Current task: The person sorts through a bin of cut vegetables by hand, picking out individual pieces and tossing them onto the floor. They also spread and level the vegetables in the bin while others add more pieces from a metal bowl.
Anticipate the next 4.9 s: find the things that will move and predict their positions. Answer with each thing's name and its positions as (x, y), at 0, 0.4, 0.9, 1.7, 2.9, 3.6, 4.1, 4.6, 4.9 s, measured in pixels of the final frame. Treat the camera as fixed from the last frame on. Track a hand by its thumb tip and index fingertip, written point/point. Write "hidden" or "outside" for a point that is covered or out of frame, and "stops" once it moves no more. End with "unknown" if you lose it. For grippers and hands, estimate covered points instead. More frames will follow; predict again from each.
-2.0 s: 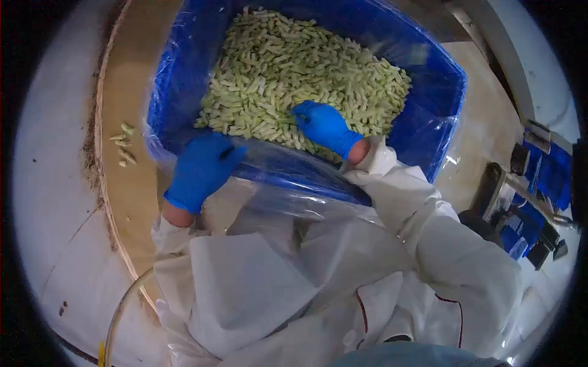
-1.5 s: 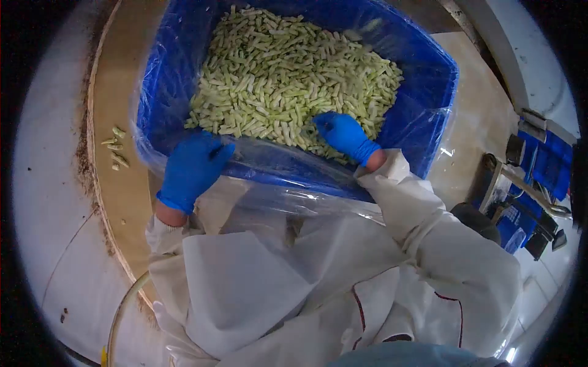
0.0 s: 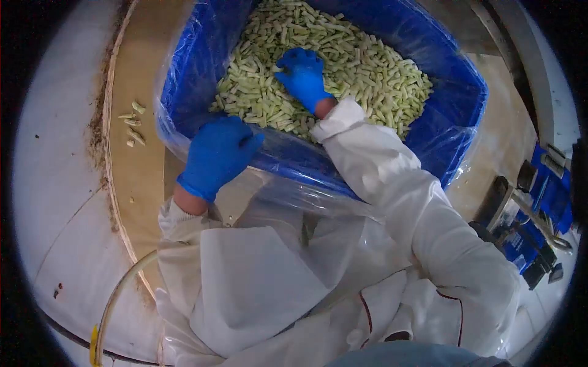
curved pale green vegetable piece: hidden (302, 91) hidden hidden (274, 90) (291, 103) (318, 129) (265, 88) (274, 100)
left hand: (258, 139)/(247, 140) (277, 103)/(271, 87) (269, 117)/(266, 110) (276, 105)/(275, 88) (276, 95)/(274, 76) (294, 112)/(289, 99) (314, 135)/(314, 122) (287, 108)/(288, 108) (287, 110)/(284, 99)
right hand: (279, 76)/(281, 60) (323, 84)/(305, 78) (335, 42)/(334, 36) (336, 35)/(337, 32) (388, 107)/(388, 97) (367, 85)/(374, 83) (315, 151)/(315, 140) (325, 165)/(313, 144) (400, 95)/(398, 85)

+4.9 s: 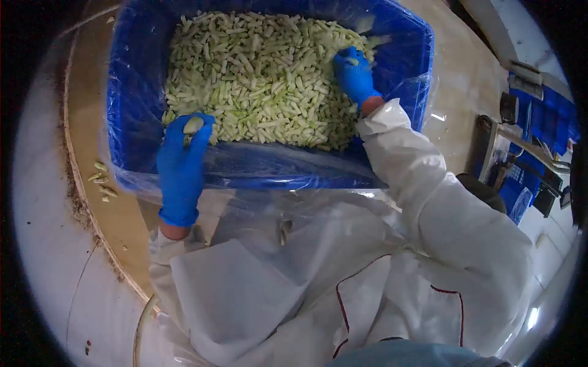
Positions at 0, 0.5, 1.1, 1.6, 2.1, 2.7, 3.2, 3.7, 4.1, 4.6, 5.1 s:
curved pale green vegetable piece: (193, 125) (249, 134) (233, 134) (189, 130) (190, 131) (157, 140) (218, 122) (171, 109) (187, 106) (229, 134) (284, 171)
left hand: (207, 128)/(202, 119) (247, 138)/(250, 114) (218, 144)/(217, 134) (192, 130)/(190, 124) (190, 132)/(185, 123) (172, 143)/(169, 137) (247, 139)/(232, 127) (198, 116)/(195, 114) (204, 114)/(201, 105) (254, 139)/(257, 118) (283, 186)/(267, 166)
right hand: (338, 66)/(333, 57) (261, 144)/(250, 125) (282, 144)/(279, 132) (252, 49)/(286, 11) (213, 119)/(198, 111) (203, 23)/(205, 18) (244, 142)/(243, 130) (296, 122)/(296, 111) (315, 85)/(322, 80) (269, 150)/(267, 136) (291, 167)/(270, 164)

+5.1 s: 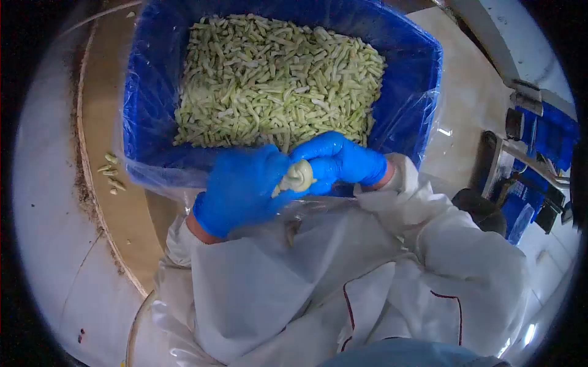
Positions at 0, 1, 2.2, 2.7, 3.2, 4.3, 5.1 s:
curved pale green vegetable piece: (297, 176) (268, 132) (180, 100) (180, 97) hidden (202, 114) hidden
short pale vegetable stick: hidden hidden (294, 79) (290, 108) (287, 138) (311, 109) (299, 130)
left hand: (294, 191)/(281, 171) (262, 141)/(256, 142) (205, 108)/(201, 103) (192, 110)/(180, 95) (264, 155)/(269, 142) (203, 120)/(193, 114) (233, 137)/(230, 122)
right hand: (304, 173)/(284, 169) (271, 141)/(278, 142) (304, 78)/(291, 74) (263, 122)/(252, 115) (278, 144)/(283, 144) (299, 110)/(300, 105) (302, 70)/(302, 57)

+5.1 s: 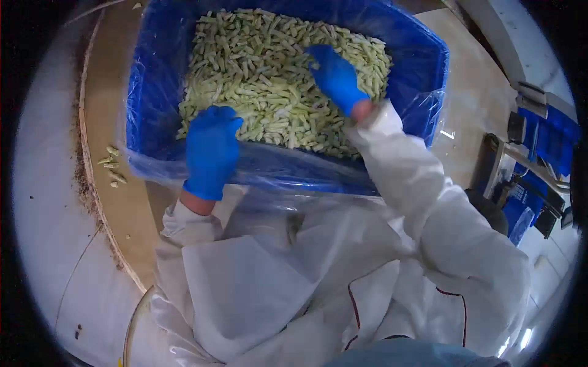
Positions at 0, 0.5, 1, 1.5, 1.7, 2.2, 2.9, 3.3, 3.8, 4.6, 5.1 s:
short pale vegetable stick: (306, 125) (297, 141) (356, 92) (229, 140) (312, 134) (307, 135) (296, 137) (314, 117) hidden hidden hidden
left hand: (240, 131)/(236, 115) (263, 146)/(266, 137) (217, 147)/(216, 136) (228, 134)/(222, 110) (225, 142)/(220, 136) (227, 141)/(219, 137) (262, 141)/(268, 121) (245, 133)/(239, 115) (232, 134)/(223, 113) (244, 139)/(237, 135) (246, 128)/(242, 119)
right hand: (309, 66)/(310, 53) (278, 141)/(274, 128) (334, 95)/(333, 89) (231, 144)/(234, 136) (307, 144)/(311, 139) (381, 80)/(383, 65) (283, 136)/(281, 124) (302, 117)/(303, 102) (332, 45)/(340, 47) (350, 70)/(353, 60) (356, 70)/(358, 63)

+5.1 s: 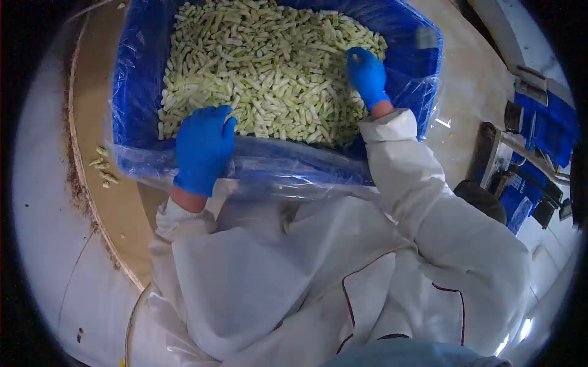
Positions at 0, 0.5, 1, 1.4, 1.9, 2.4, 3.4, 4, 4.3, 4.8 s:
bunch of pale green vegetable strips: hidden hidden hidden hidden (303, 149) (313, 117) (326, 77) (300, 98) (291, 102) (229, 105)
left hand: (231, 120)/(226, 111) (244, 119)/(240, 111) (259, 111)/(265, 83) (264, 106)/(270, 79) (267, 132)/(269, 123) (231, 105)/(232, 91) (256, 114)/(256, 107) (268, 112)/(270, 94) (272, 113)/(271, 110) (222, 88)/(238, 85)
right hand: (345, 57)/(347, 50) (329, 56)/(334, 42) (339, 75)/(342, 60) (319, 64)/(320, 53) (304, 151)/(292, 165) (334, 96)/(335, 93) (316, 86)/(320, 78) (296, 106)/(297, 94) (290, 109)/(290, 103) (330, 47)/(337, 36)

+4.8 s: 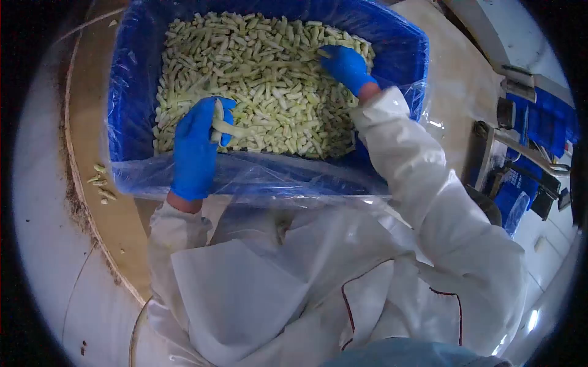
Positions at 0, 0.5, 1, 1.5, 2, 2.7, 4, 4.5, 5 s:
bunch of pale green vegetable strips: (220, 124) (223, 130) (201, 115) (270, 182) (218, 123) (247, 116) (257, 141) (170, 111) (203, 112)
handful of pale green vegetable pieces: hidden hidden (288, 105) (291, 147) (289, 131) (285, 102) (296, 118) (295, 92) (241, 81)
left hand: (212, 107)/(227, 103) (226, 122)/(226, 107) (218, 113)/(219, 109) (270, 181)/(274, 173) (235, 123)/(231, 123) (265, 121)/(262, 117) (264, 148)/(267, 130) (185, 123)/(177, 97) (215, 108)/(225, 105)
right hand: (317, 58)/(324, 47) (314, 71)/(318, 59) (283, 114)/(285, 114) (297, 163)/(294, 159) (283, 74)/(281, 55) (269, 119)/(278, 122) (281, 145)/(278, 139) (288, 88)/(282, 92) (222, 95)/(229, 92)

